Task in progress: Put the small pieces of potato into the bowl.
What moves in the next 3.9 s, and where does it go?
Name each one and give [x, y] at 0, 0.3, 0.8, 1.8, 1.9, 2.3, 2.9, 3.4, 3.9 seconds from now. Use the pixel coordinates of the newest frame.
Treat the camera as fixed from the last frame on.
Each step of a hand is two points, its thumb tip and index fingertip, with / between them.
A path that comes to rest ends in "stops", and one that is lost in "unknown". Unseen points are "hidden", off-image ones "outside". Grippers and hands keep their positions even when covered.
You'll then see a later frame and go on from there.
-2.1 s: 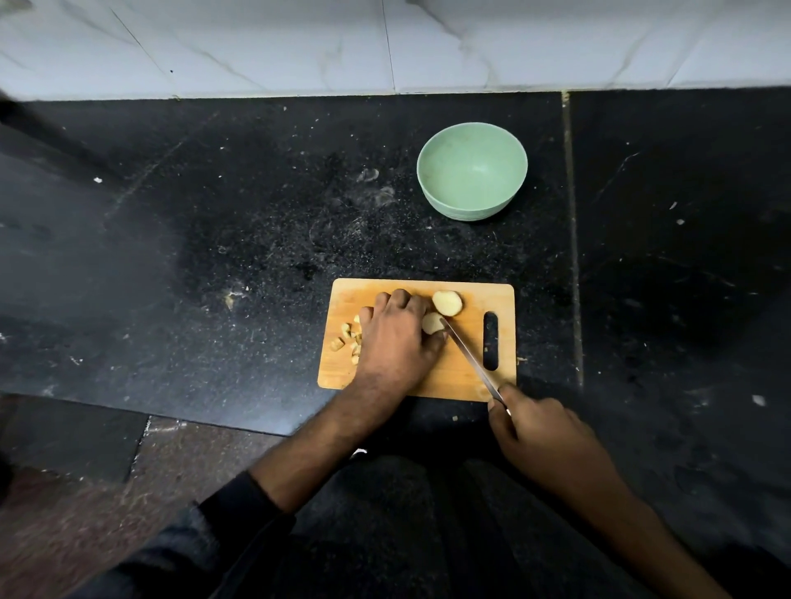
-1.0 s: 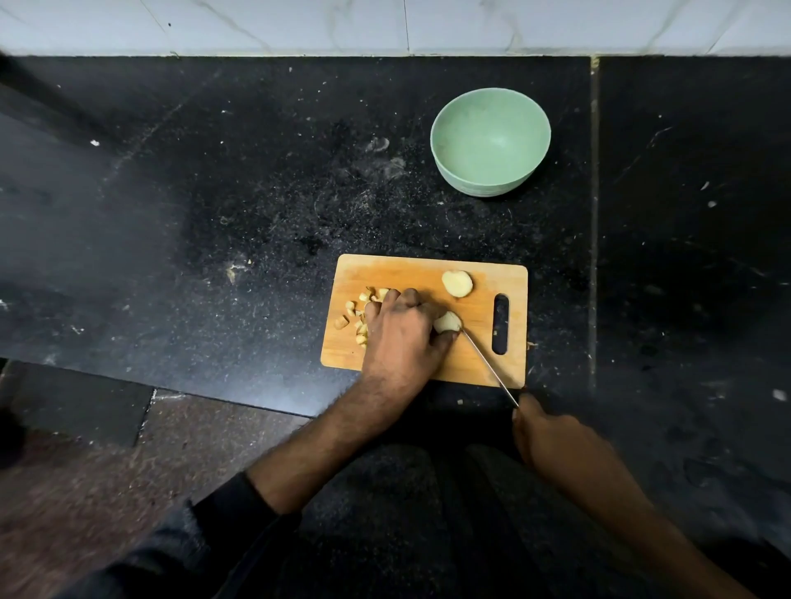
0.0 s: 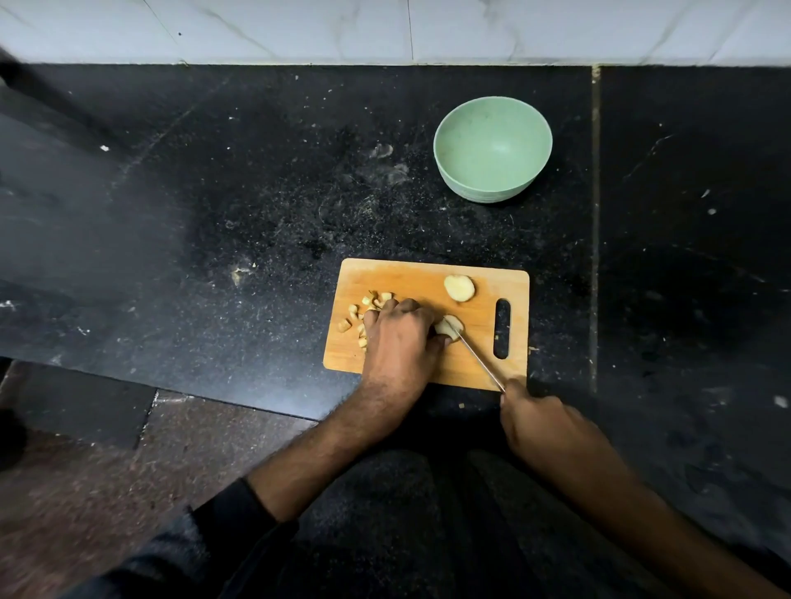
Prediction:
kitchen knife: [480, 359] [498, 383] [461, 347] [494, 377] [489, 377] [493, 376] [476, 356] stops
left hand: [448, 331]/[435, 319] [448, 331]/[432, 320] [444, 329]/[435, 316] [457, 337]/[456, 306] [455, 337]/[455, 308] [441, 340]/[445, 310] [453, 329]/[434, 312] [444, 330]/[437, 316] [441, 325]/[434, 309]
right hand: [502, 396]/[504, 402] [514, 420]/[530, 435] [477, 377]/[485, 391] [509, 416]/[524, 431] [504, 417]/[520, 432] [510, 409]/[519, 422] [489, 388]/[495, 399] [483, 389]/[492, 386] [482, 385]/[490, 397]

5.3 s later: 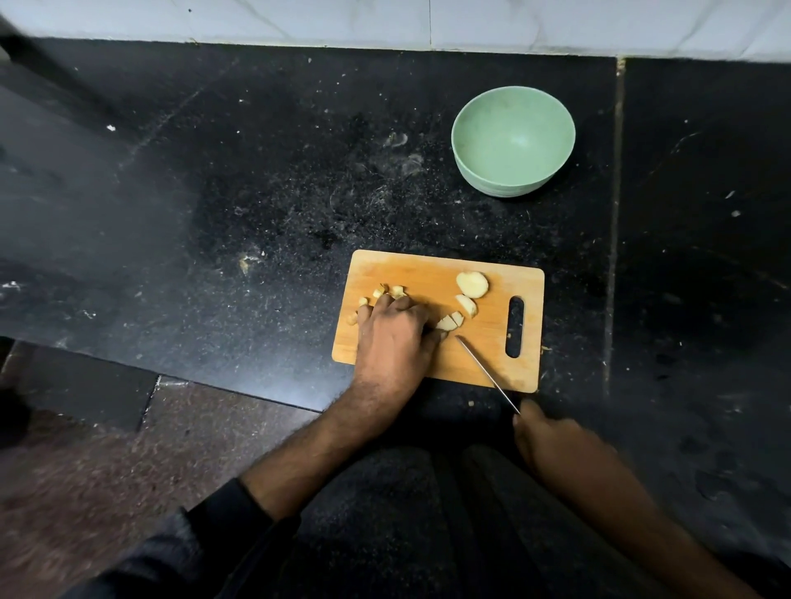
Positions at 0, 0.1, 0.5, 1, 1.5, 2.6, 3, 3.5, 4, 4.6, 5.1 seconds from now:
kitchen knife: [491, 377] [491, 375] [462, 352] [496, 358] [507, 353] [498, 344] [488, 343] [469, 330] [459, 329] [501, 338] [509, 342]
left hand: [441, 326]/[428, 319] [441, 329]/[428, 317] [434, 326]/[431, 316] [437, 319]/[428, 308] [448, 323]/[441, 313] [465, 319]/[451, 302] [451, 310]/[447, 301] [444, 301]/[439, 297] [432, 305]/[437, 299] [471, 307]/[458, 293] [485, 313]/[468, 288]
right hand: [511, 416]/[522, 431] [510, 412]/[522, 427] [478, 378]/[485, 393] [513, 396]/[520, 408] [523, 386]/[524, 397] [514, 379]/[518, 393] [497, 380]/[502, 387] [481, 366]/[486, 380] [470, 364]/[476, 377] [512, 380]/[516, 393] [521, 381]/[527, 398]

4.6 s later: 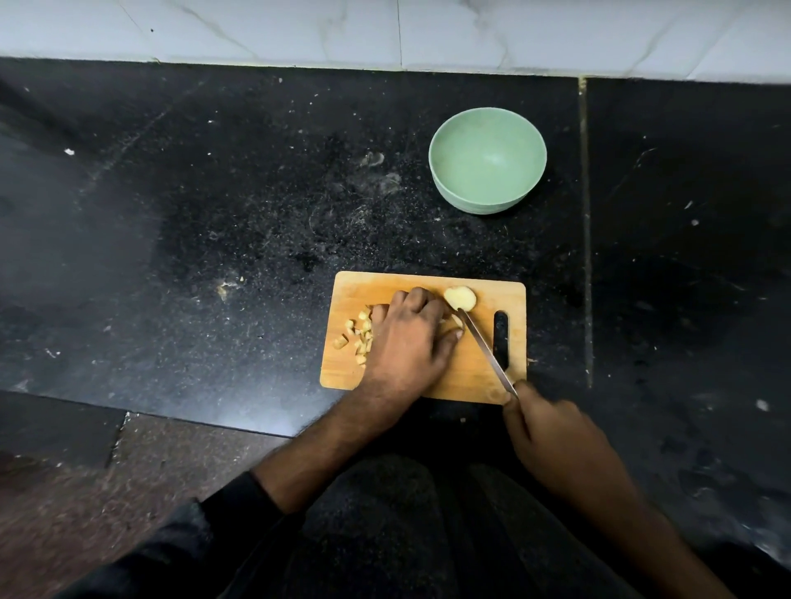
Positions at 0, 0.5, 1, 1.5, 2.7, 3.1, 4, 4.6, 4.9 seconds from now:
kitchen knife: [489, 354] [497, 358] [476, 361] [466, 366] [500, 333] [504, 330] [479, 336] stops
thick potato chunk: [460, 298] [460, 298] [460, 298] [460, 298] [465, 295] [457, 308] [436, 317] [446, 314] [446, 314]
left hand: [458, 325]/[444, 311] [472, 329]/[454, 306] [440, 328]/[439, 316] [433, 330]/[431, 323] [480, 316]/[448, 283] [470, 320]/[451, 295] [458, 321]/[440, 307] [432, 318]/[435, 305] [423, 330]/[440, 314]
right hand: [504, 397]/[507, 408] [511, 396]/[519, 413] [490, 399]/[498, 409] [481, 403]/[488, 410] [517, 364]/[516, 372] [512, 359]/[515, 362] [489, 371]/[488, 372] [497, 374]/[498, 366] [491, 371]/[495, 381]

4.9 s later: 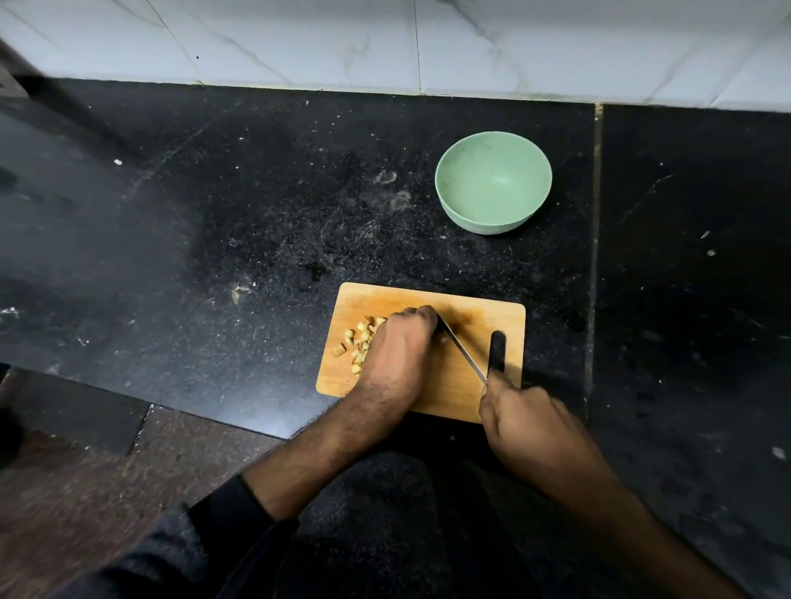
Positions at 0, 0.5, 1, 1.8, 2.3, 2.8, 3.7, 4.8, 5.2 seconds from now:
kitchen knife: [466, 353] [453, 334] [443, 331] [480, 375] [497, 347] [497, 351] [486, 342] [471, 342] [496, 381]
thick potato chunk: [441, 330] [444, 325] [443, 327] [460, 324] stops
left hand: [417, 344]/[435, 329] [424, 333]/[438, 328] [433, 329]/[429, 327] [413, 322]/[410, 307] [440, 327]/[444, 295] [485, 339]/[448, 310] [466, 336]/[463, 311] [454, 337]/[451, 315] [454, 336]/[450, 311]
right hand: [479, 389]/[483, 400] [470, 370]/[474, 379] [459, 363]/[463, 369] [502, 415]/[511, 432] [510, 384]/[510, 394] [508, 385]/[508, 398] [505, 382]/[502, 383] [493, 384]/[491, 392] [514, 433]/[517, 428]

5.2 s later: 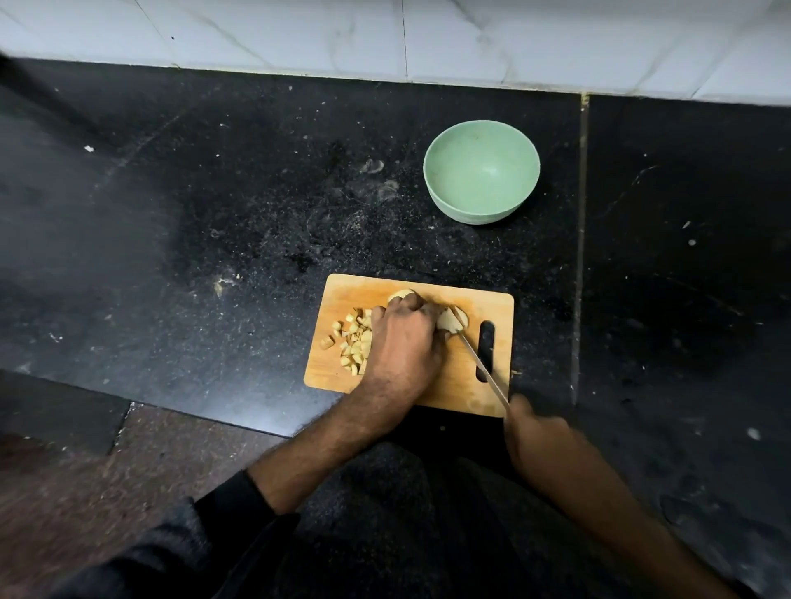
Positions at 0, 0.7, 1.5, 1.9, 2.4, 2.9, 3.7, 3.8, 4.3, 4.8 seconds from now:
kitchen knife: [486, 371] [453, 334] [502, 355] [493, 355] [492, 353] [470, 369] [468, 369] [467, 369] [457, 368] [470, 386]
thick potato chunk: [451, 320] [451, 320] [452, 321] [453, 318] [448, 324] [425, 342] stops
left hand: [443, 327]/[439, 302] [438, 323]/[436, 315] [477, 334]/[443, 300] [464, 325]/[447, 299] [450, 335]/[446, 298] [413, 350]/[428, 318] [425, 341]/[419, 327] [425, 342]/[421, 326] [425, 346]/[417, 332] [425, 345]/[416, 332]
right hand: [503, 422]/[506, 417] [475, 376]/[470, 375] [513, 394]/[518, 414] [507, 391]/[511, 407] [505, 388]/[502, 392] [484, 402]/[486, 407] [481, 404]/[482, 400] [481, 402]/[482, 400] [474, 400]/[480, 402] [491, 431]/[491, 431]

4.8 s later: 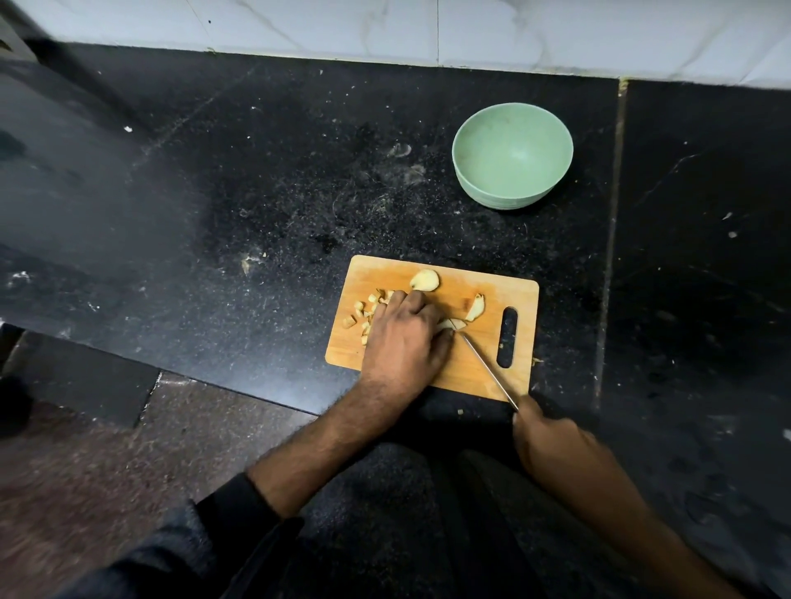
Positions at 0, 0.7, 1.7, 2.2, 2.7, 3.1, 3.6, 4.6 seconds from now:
kitchen knife: [491, 371] [464, 352] [487, 358] [505, 340] [517, 333] [501, 341] [487, 342] [497, 369]
narrow potato strip: [476, 308] [476, 308] [476, 308] [476, 308] [473, 305] [460, 313] stops
left hand: [447, 328]/[438, 316] [436, 333]/[429, 323] [433, 335]/[430, 324] [468, 334]/[447, 335] [486, 305]/[471, 289] [463, 314]/[463, 297] [461, 314]/[461, 295] [448, 318]/[442, 310]
right hand: [510, 416]/[510, 417] [483, 389]/[485, 392] [511, 395]/[509, 394] [523, 377]/[524, 381] [529, 368]/[532, 380] [514, 371]/[514, 375] [503, 378]/[506, 382] [518, 407]/[516, 411]

